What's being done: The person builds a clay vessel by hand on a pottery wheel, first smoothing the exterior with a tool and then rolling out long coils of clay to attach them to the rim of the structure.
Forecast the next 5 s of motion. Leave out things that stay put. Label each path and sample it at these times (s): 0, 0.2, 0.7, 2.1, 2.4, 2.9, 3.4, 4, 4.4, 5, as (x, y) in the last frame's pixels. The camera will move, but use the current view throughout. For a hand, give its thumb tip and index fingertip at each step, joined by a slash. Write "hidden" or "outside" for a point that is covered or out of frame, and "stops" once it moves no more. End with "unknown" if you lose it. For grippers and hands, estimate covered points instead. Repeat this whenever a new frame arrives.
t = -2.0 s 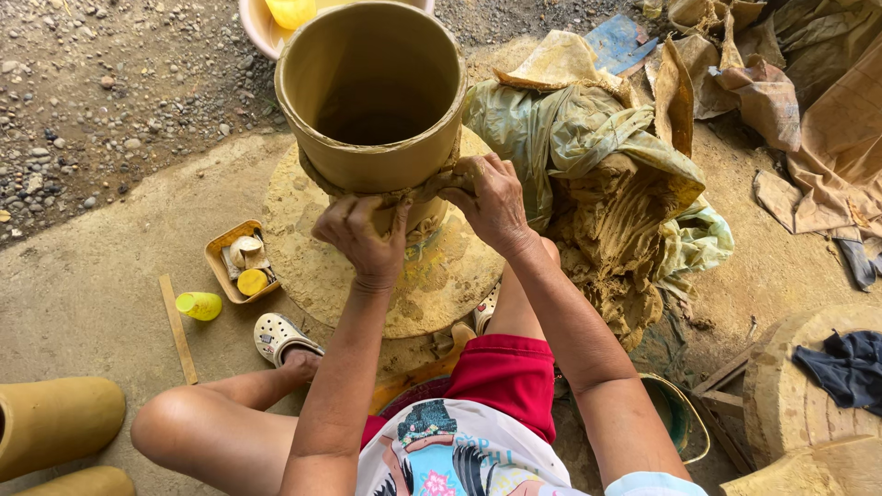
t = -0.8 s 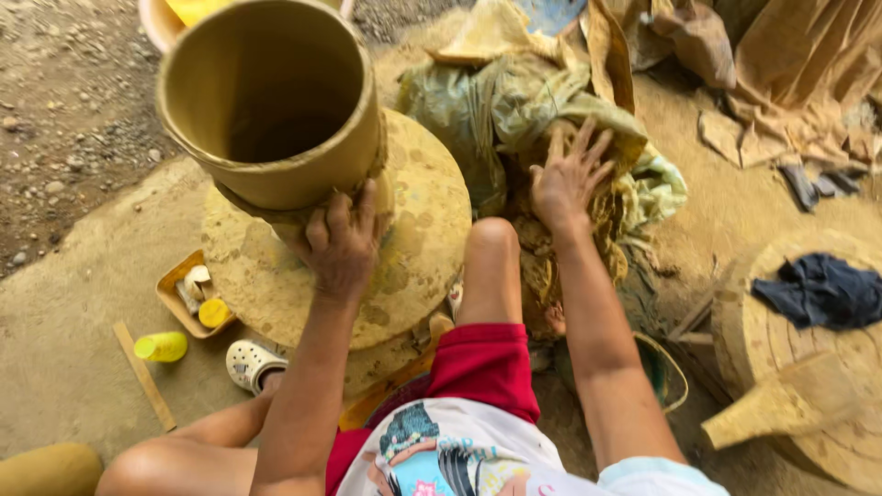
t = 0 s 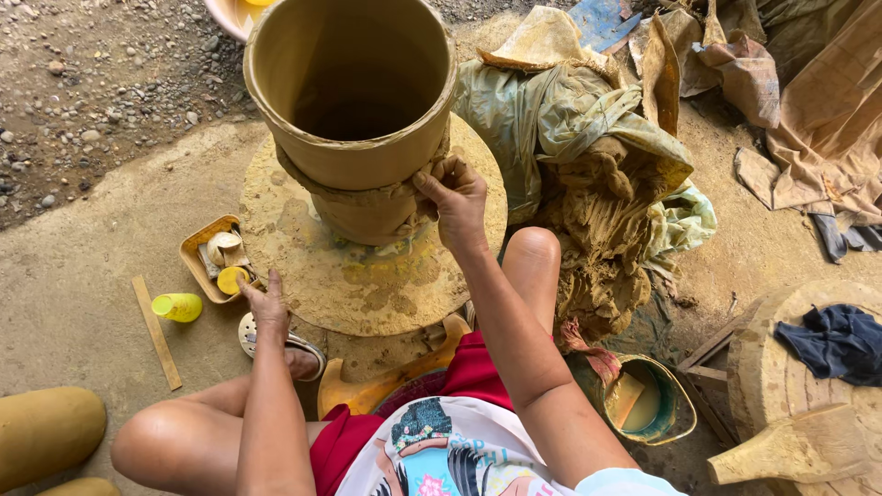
left hand: (276, 268)/(239, 275) (279, 271)/(267, 274) (263, 289)/(264, 288) (317, 287)/(313, 292) (289, 286)/(273, 311) (438, 336)/(435, 332) (442, 344)/(442, 338) (339, 280)/(340, 278) (333, 298)/(333, 312) (438, 340)/(440, 334)
right hand: (420, 175)/(431, 182) (442, 156)/(455, 164) (476, 123)/(447, 111) (476, 143)/(451, 127) (468, 141)/(447, 126) (468, 137)/(448, 122) (464, 140)/(442, 124) (464, 157)/(441, 142) (467, 165)/(454, 148) (441, 174)/(450, 145)

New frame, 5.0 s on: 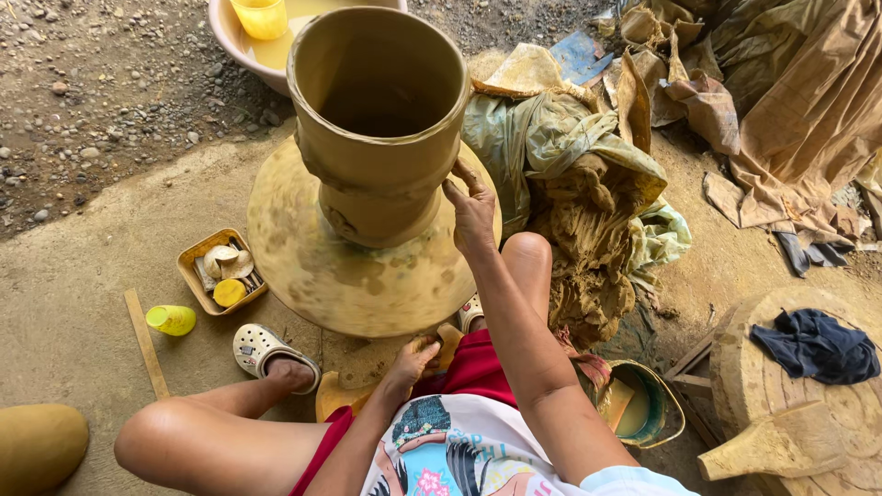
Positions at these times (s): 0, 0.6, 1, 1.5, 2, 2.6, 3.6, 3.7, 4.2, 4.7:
left hand: (436, 344)/(437, 341) (441, 345)/(440, 341) (380, 301)/(387, 303) (388, 320)/(393, 322) (446, 341)/(444, 337) (449, 346)/(446, 341) (445, 349)/(441, 342) (443, 350)/(439, 343) (446, 349)/(441, 343) (439, 353)/(438, 351)
right hand: (444, 182)/(452, 157) (430, 193)/(444, 164) (430, 197)/(446, 165) (429, 206)/(445, 173) (471, 144)/(471, 136) (458, 149)/(460, 141) (453, 168)/(456, 163) (453, 167)/(455, 163) (455, 164)/(457, 160) (479, 167)/(488, 160)

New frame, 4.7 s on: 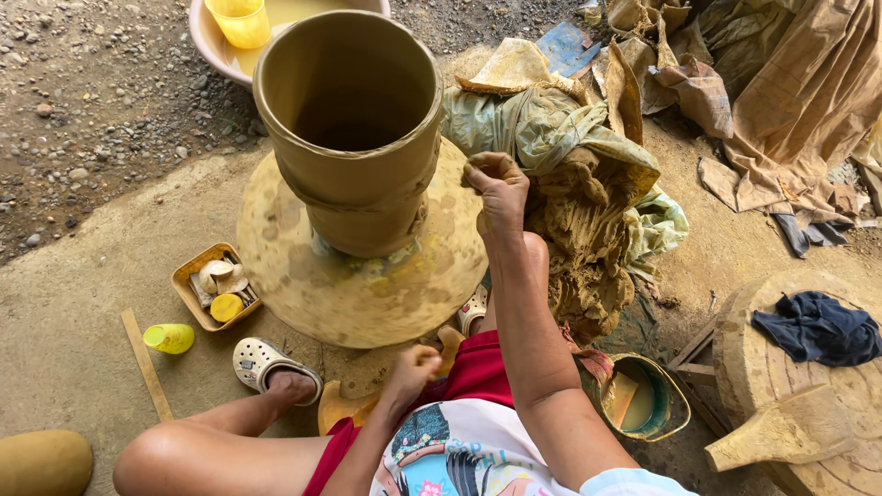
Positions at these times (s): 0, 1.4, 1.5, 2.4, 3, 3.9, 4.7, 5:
tall clay vessel: (353, 132) (370, 128) (367, 131) (353, 135) (354, 137) (334, 135) (345, 131) (337, 124)
left hand: (439, 357)/(439, 355) (387, 353)/(381, 332) (348, 322)/(340, 305) (271, 289)/(232, 301) (298, 303)/(264, 318) (282, 288)/(242, 298) (273, 281)/(249, 296) (276, 283)/(247, 303)
right hand: (469, 167)/(478, 159) (448, 179)/(452, 165) (449, 184)/(449, 173) (449, 193)/(456, 172) (439, 166)/(447, 156) (474, 145)/(472, 149) (433, 168)/(436, 159) (437, 193)/(444, 188)

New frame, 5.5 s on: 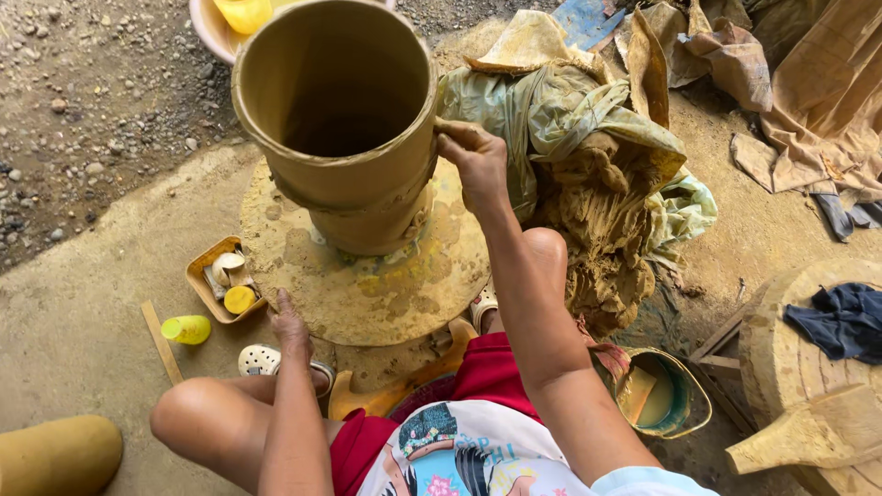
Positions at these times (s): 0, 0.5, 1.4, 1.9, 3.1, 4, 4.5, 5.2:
tall clay vessel: (343, 128) (354, 136) (351, 134) (360, 138) (340, 137) (345, 136) (349, 135) (344, 142)
left hand: (281, 287)/(277, 294) (315, 312)/(305, 317) (450, 355)/(448, 349) (451, 360)/(451, 355) (382, 334)/(359, 337) (409, 366)/(409, 355) (352, 321)/(362, 344) (441, 349)/(440, 343)
right hand: (438, 139)/(438, 122) (450, 152)/(453, 139) (445, 162)/(448, 150) (444, 161)/(447, 149) (454, 125)/(447, 111) (439, 157)/(435, 143) stops

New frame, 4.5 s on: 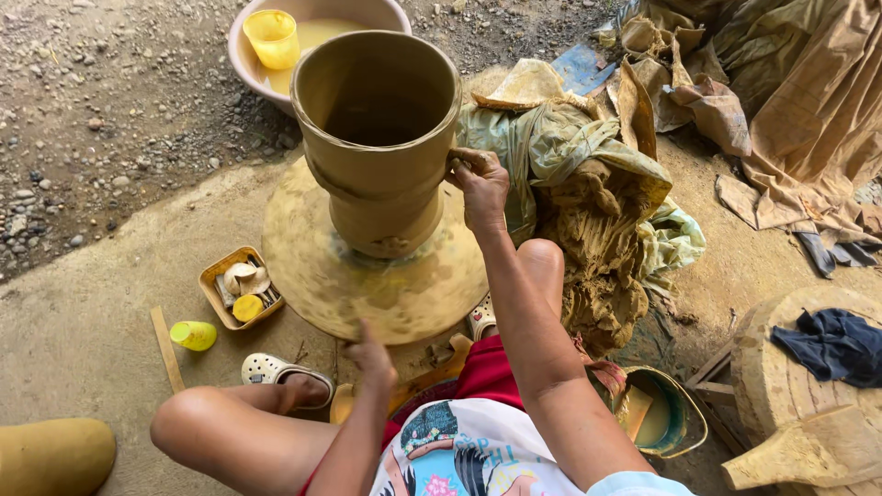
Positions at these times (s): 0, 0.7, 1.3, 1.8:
left hand: (363, 322)/(370, 346) (446, 351)/(445, 349) stops

